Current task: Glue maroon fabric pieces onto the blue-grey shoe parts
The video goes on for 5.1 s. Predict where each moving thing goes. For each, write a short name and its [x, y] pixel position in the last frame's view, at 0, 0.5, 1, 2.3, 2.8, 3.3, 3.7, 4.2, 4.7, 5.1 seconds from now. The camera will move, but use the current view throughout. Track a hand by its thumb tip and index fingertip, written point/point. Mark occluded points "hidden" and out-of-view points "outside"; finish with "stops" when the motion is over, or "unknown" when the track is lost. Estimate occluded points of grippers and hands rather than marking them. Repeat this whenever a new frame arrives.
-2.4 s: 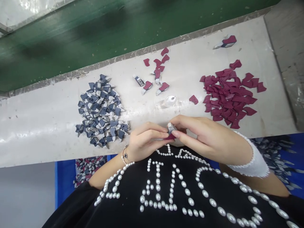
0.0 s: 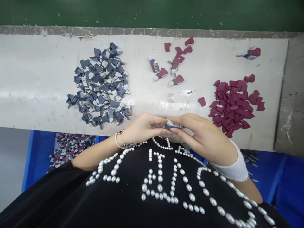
blue-grey shoe part with maroon fabric: [173, 125] [174, 127] [154, 79] [152, 85] stops
clear plastic glue bottle: [180, 96] [180, 96] [177, 96] [227, 105] [242, 112] [226, 111] [238, 110] [242, 108] [225, 115] [222, 127]
blue-grey shoe part: hidden hidden hidden hidden [148, 94] [149, 98] [157, 108] [166, 112] [169, 112] [169, 118]
left hand: [172, 132]/[176, 130] [173, 135]/[170, 133] [154, 80]/[150, 78] [107, 77]/[111, 73] [143, 95]/[137, 87] [157, 97]/[155, 99] [162, 101]/[167, 109] [166, 105]/[175, 109] [175, 126]/[174, 111] [176, 132]/[175, 116]
right hand: [175, 129]/[166, 123] [177, 132]/[165, 121] [181, 105]/[184, 92] [224, 111]/[216, 99] [237, 124]/[221, 105] [207, 121]/[204, 105] [216, 119]/[214, 101] [217, 120]/[218, 102] [197, 123]/[209, 110] [186, 131]/[203, 118]

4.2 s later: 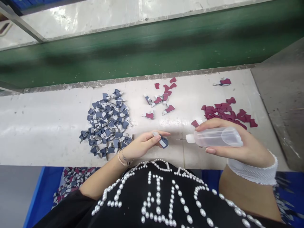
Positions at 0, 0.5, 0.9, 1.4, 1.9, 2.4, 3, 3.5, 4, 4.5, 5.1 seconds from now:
clear plastic glue bottle: [216, 137] [196, 145] [188, 156] [184, 154] [183, 157] [187, 159] [189, 153] [183, 152] [171, 135] [165, 126] [168, 126]
blue-grey shoe part: [162, 141] [164, 141] [165, 147] [165, 147] [164, 146] [163, 143] [163, 145] [164, 147] [155, 143] [152, 141] [154, 144]
left hand: [161, 135]/[170, 137] [170, 154]/[169, 139] [171, 161]/[169, 145] [171, 160]/[169, 144] [171, 159]/[169, 144] [168, 156]/[166, 141] [169, 157]/[165, 142] [170, 161]/[167, 145] [161, 155]/[155, 140] [159, 154]/[150, 139] [162, 160]/[153, 141]
right hand: [201, 148]/[197, 133] [184, 152]/[190, 141] [175, 161]/[185, 150] [174, 161]/[182, 152] [172, 162]/[184, 156] [175, 166]/[193, 161] [179, 157]/[191, 155] [171, 159]/[184, 154] unknown

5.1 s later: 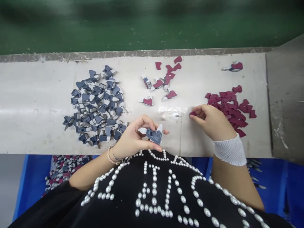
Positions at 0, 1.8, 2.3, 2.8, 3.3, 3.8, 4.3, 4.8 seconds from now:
clear plastic glue bottle: [171, 114] [209, 152] [211, 122] [174, 112] stops
blue-grey shoe part: [153, 135] [159, 136] [154, 131] [152, 128] [161, 130] [163, 129] [153, 123] [154, 124]
maroon fabric piece: [193, 114] [194, 115] [194, 115] [194, 115] [191, 120] [183, 136] [165, 146] [166, 148]
left hand: [161, 152]/[152, 131] [167, 147]/[159, 134] [164, 142]/[152, 128] [161, 137]/[150, 127] [167, 138]/[158, 130] [169, 135]/[161, 129] [158, 127]/[153, 122] [158, 129]/[153, 123]
right hand: [192, 115]/[193, 113] [195, 158]/[200, 144] [202, 132]/[212, 114] [184, 115]/[184, 105] [189, 120]/[184, 115] [185, 133]/[182, 136] [166, 146]/[162, 141] [166, 149]/[164, 153]

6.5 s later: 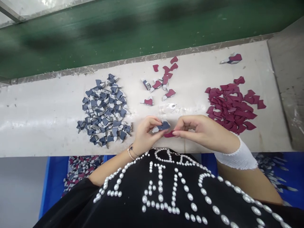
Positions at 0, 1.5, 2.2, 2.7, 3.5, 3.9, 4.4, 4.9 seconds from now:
blue-grey shoe part: [162, 127] [166, 134] [167, 138] [165, 136] [167, 138] stops
maroon fabric piece: [170, 134] [168, 136] [169, 140] [166, 138] hidden hidden [165, 144] [166, 144]
left hand: [167, 132]/[160, 125] [171, 144]/[167, 136] [174, 150]/[168, 140] [169, 145]/[162, 136] [170, 146]/[164, 140] [168, 147]/[173, 139] [169, 149]/[170, 148] [170, 150]/[171, 148]
right hand: [172, 134]/[175, 137] [170, 129]/[174, 138] [174, 135]/[179, 143] [174, 140]/[167, 136] [171, 143]/[170, 144] [171, 143]/[166, 143] stops

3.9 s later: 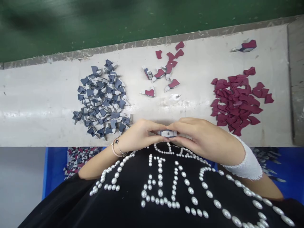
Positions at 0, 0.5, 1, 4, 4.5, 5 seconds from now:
clear plastic glue bottle: [173, 99] [173, 99] [173, 99] [180, 89] [212, 100] [215, 83]
blue-grey shoe part: [167, 134] [168, 132] [169, 132] [184, 80] stops
maroon fabric piece: hidden [168, 137] [169, 137] [185, 80] stops
blue-grey shoe part: hidden hidden hidden hidden [110, 76] [155, 101]
left hand: [170, 140]/[175, 132] [171, 143]/[171, 141] [172, 143]/[173, 141] [111, 79]/[102, 71] [114, 79]/[111, 70] [152, 104]/[153, 101]
right hand: [173, 136]/[168, 136] [174, 137]/[167, 133] [174, 136]/[169, 134] [179, 100]/[180, 89] [206, 111]/[195, 99] [216, 91]/[192, 86]

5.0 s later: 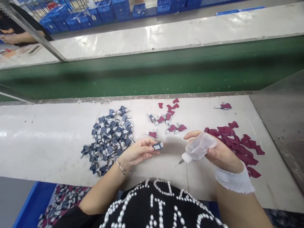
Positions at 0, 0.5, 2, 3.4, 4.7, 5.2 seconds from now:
clear plastic glue bottle: [199, 148] [206, 164] [193, 166] [199, 179] hidden [207, 183]
blue-grey shoe part: [158, 146] [162, 145] [165, 159] [162, 158] [165, 167] [166, 171]
left hand: [155, 149]/[156, 145] [160, 143]/[164, 142] [174, 171]/[169, 156] [171, 172]/[162, 155] [171, 186]/[165, 163] [172, 193]/[167, 167]
right hand: [203, 151]/[187, 141] [193, 178]/[186, 158] [173, 168]/[183, 165] [177, 182]/[187, 174] unknown

